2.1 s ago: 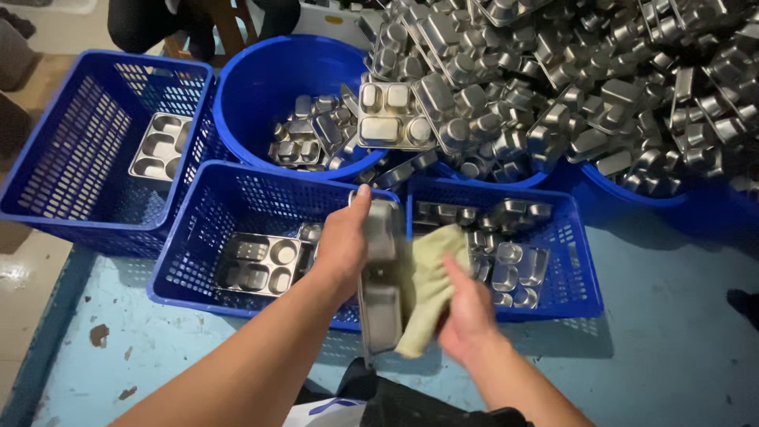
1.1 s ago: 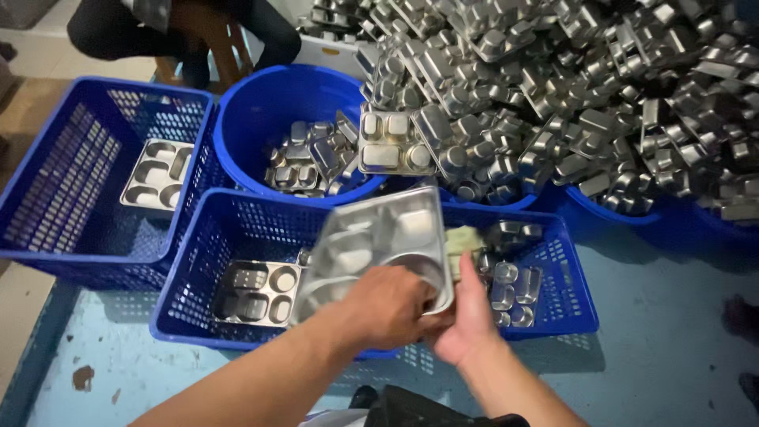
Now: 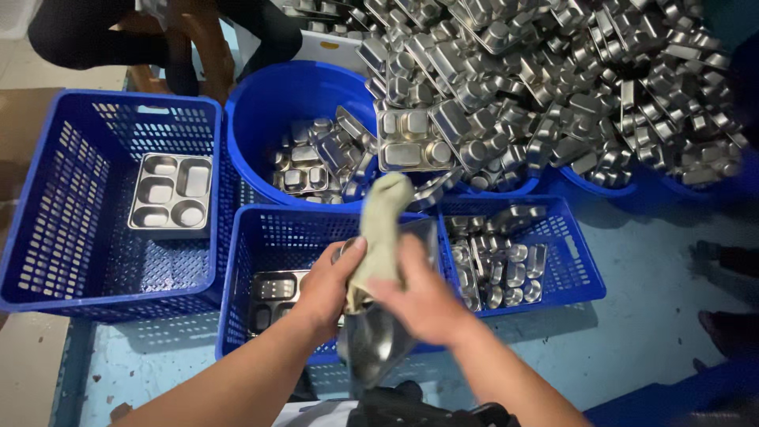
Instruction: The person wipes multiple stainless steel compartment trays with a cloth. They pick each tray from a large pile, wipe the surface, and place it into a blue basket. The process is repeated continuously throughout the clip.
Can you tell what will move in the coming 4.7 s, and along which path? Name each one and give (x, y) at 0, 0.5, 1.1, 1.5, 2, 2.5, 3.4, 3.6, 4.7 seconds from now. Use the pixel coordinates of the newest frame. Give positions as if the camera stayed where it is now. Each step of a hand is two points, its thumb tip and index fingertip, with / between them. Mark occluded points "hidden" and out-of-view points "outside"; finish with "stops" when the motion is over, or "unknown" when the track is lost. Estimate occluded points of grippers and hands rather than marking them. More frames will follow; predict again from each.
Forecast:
stainless steel compartment tray: (389, 302) (392, 313) (384, 291) (382, 269) (387, 275) (415, 279) (566, 309) (554, 323) (410, 331)
pale green cloth: (379, 237) (376, 294) (400, 257) (465, 196) (449, 247) (450, 281) (513, 355) (533, 384) (463, 379)
left hand: (356, 241)/(366, 244) (365, 234)/(378, 239) (374, 229)/(381, 221) (339, 202)/(355, 196) (338, 205)/(351, 204) (378, 228)/(386, 212) (552, 286)/(528, 257) (535, 285)/(520, 265) (390, 356)/(353, 368)
right hand: (371, 284)/(379, 245) (367, 282)/(356, 267) (383, 287)/(411, 255) (463, 205)/(475, 188) (436, 248)/(448, 228) (444, 297)/(452, 272) (494, 386)/(482, 371) (526, 411)/(505, 386) (468, 350)/(449, 356)

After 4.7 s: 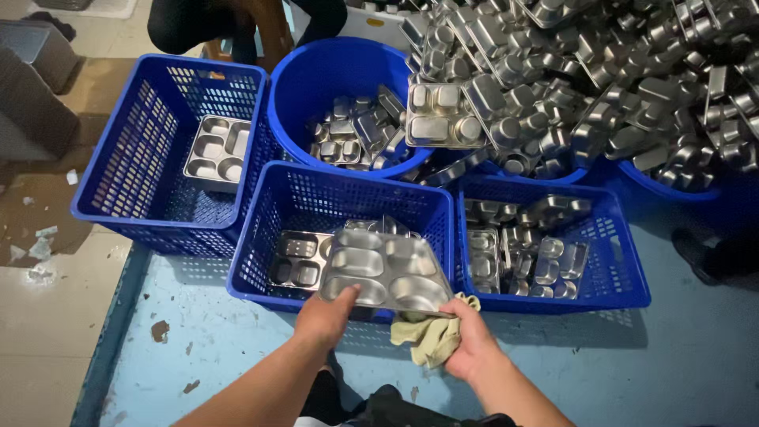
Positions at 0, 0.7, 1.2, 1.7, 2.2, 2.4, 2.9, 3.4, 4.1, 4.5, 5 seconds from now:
stainless steel compartment tray: (383, 273) (404, 243) (419, 238) (415, 238) (409, 279) (398, 283) (384, 278) (374, 238) stops
pale green cloth: (432, 333) (433, 285) (447, 286) (462, 336) (483, 295) (470, 299) (444, 299) (392, 283) (513, 265) (498, 280) (495, 283)
left hand: (354, 287)/(324, 297) (407, 258)/(403, 267) (406, 224)/(428, 243) (383, 207)/(410, 212) (465, 286)/(441, 259) (353, 283)/(342, 282) (338, 284)/(314, 267) (423, 216)/(407, 215) (484, 242)/(484, 243) (497, 265)/(490, 252) (503, 274)/(499, 266)
right hand: (442, 306)/(423, 310) (440, 280)/(427, 274) (434, 329)/(449, 280) (465, 343)/(452, 322) (468, 284)/(462, 286) (455, 298)/(449, 300) (435, 302)/(435, 306) (394, 287)/(393, 277) (530, 270)/(508, 257) (527, 273)/(518, 275) (513, 281)/(511, 262)

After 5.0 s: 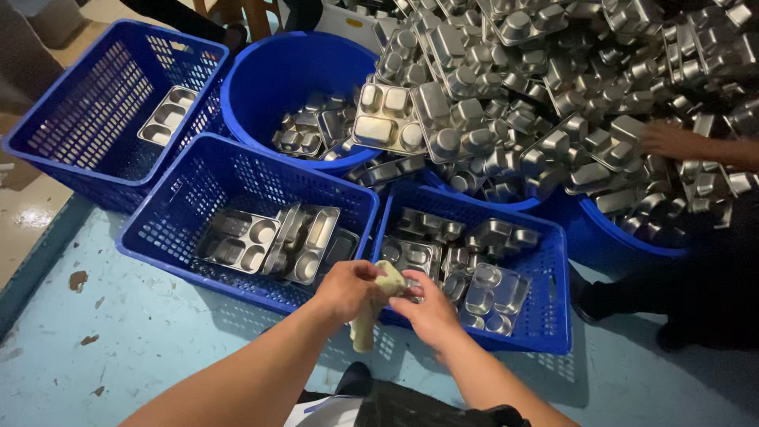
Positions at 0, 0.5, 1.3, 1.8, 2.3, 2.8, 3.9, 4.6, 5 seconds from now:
pale green cloth: (375, 300) (384, 318) (370, 323) (404, 330) (459, 345) (568, 332) (561, 287) (621, 239) (611, 232)
stainless steel compartment tray: (493, 299) (493, 299) (493, 299) (493, 299) (493, 299) (493, 299) (474, 283) (577, 218) (571, 244)
left hand: (383, 291)/(384, 282) (379, 292)/(372, 283) (396, 287)/(396, 267) (383, 305)/(371, 300) (480, 330)/(470, 357) (573, 377)/(572, 381) (487, 301)/(483, 307) (530, 293)/(539, 287) (566, 183)/(547, 210)
right hand: (394, 302)/(402, 282) (397, 308)/(400, 305) (385, 307)/(382, 287) (444, 316)/(444, 302) (459, 372)/(470, 355) (583, 339)/(555, 332) (587, 277)/(568, 283) (634, 206)/(611, 205) (594, 280)/(607, 245)

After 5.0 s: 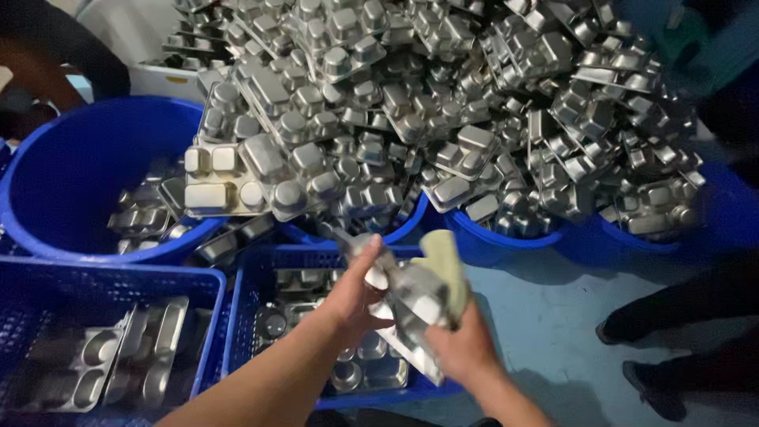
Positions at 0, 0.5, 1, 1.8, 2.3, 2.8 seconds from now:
pale green cloth: (445, 270) (404, 341) (233, 401) outside outside outside
stainless steel compartment tray: (397, 302) (329, 316) outside outside outside outside
left hand: (372, 245)/(384, 261) (294, 276)/(304, 278) (247, 312)/(305, 321) (111, 412)/(192, 409) outside outside
right hand: (435, 327)/(446, 282) (382, 384)/(401, 321) (257, 389)/(286, 330) outside outside (198, 421)/(182, 402)

